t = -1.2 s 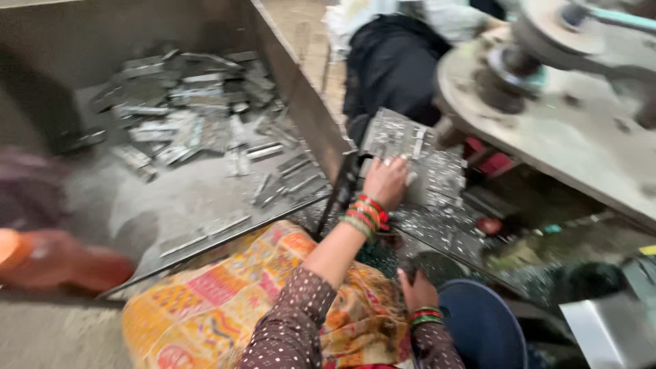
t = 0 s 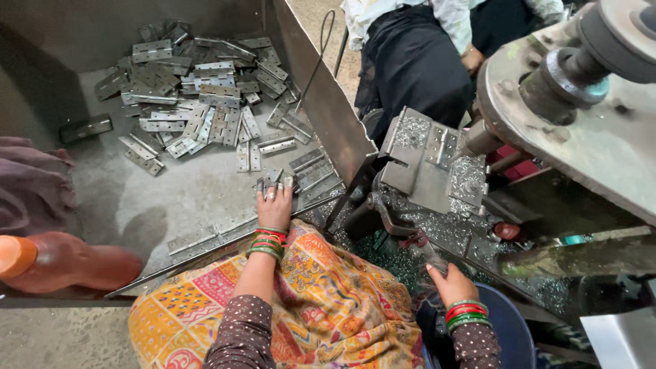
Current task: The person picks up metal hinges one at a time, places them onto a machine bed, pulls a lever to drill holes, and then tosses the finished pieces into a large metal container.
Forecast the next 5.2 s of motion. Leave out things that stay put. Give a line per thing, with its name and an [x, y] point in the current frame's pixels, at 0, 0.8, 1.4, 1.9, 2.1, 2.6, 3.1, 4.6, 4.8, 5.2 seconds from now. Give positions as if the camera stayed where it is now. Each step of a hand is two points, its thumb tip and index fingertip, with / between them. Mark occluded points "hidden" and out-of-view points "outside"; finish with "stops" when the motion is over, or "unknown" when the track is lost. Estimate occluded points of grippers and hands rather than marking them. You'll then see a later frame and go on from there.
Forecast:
drill machine lever handle: [434, 257] [425, 260] [425, 260] [417, 270] [413, 270] [415, 271] [417, 272] [426, 264] [425, 262] [413, 273]
metal hinge: [279, 184] [413, 167] [434, 190] [434, 172] [433, 169] [436, 161] [438, 159] [438, 182] [437, 187] [434, 177]
metal hinge: [442, 147] [442, 147] [442, 147] [444, 140] [444, 137] [445, 131] hidden hidden hidden hidden
left hand: [285, 196]/[287, 182] [401, 192]/[407, 181] [438, 214]/[423, 200] [427, 193]/[422, 185] [423, 197]/[420, 187] [421, 189]/[420, 187] [423, 184]/[421, 181] [440, 196]/[428, 176] [428, 210]/[420, 192] [423, 196]/[421, 187]
right hand: [429, 266]/[445, 270] [421, 268]/[436, 271] [421, 270]/[435, 273] [413, 275]/[427, 280] [410, 279]/[426, 279] [408, 285]/[424, 286] [410, 284]/[427, 286] [419, 270]/[435, 276] [421, 270]/[434, 275] [410, 281]/[428, 280]

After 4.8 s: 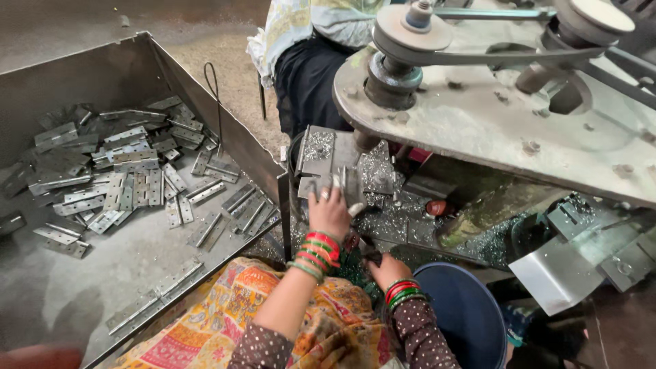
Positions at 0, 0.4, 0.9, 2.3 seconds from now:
drill machine lever handle: [370, 252] [364, 266] [365, 266] [385, 241]
metal hinge: [345, 182] [341, 174] [345, 163] [343, 154]
left hand: [349, 205]/[338, 191] [342, 194]/[338, 186] [344, 183]/[343, 181] [292, 247]/[289, 233]
right hand: [367, 261]/[383, 262] [361, 274]/[381, 268] [362, 273]/[375, 274] [378, 250]/[396, 243]

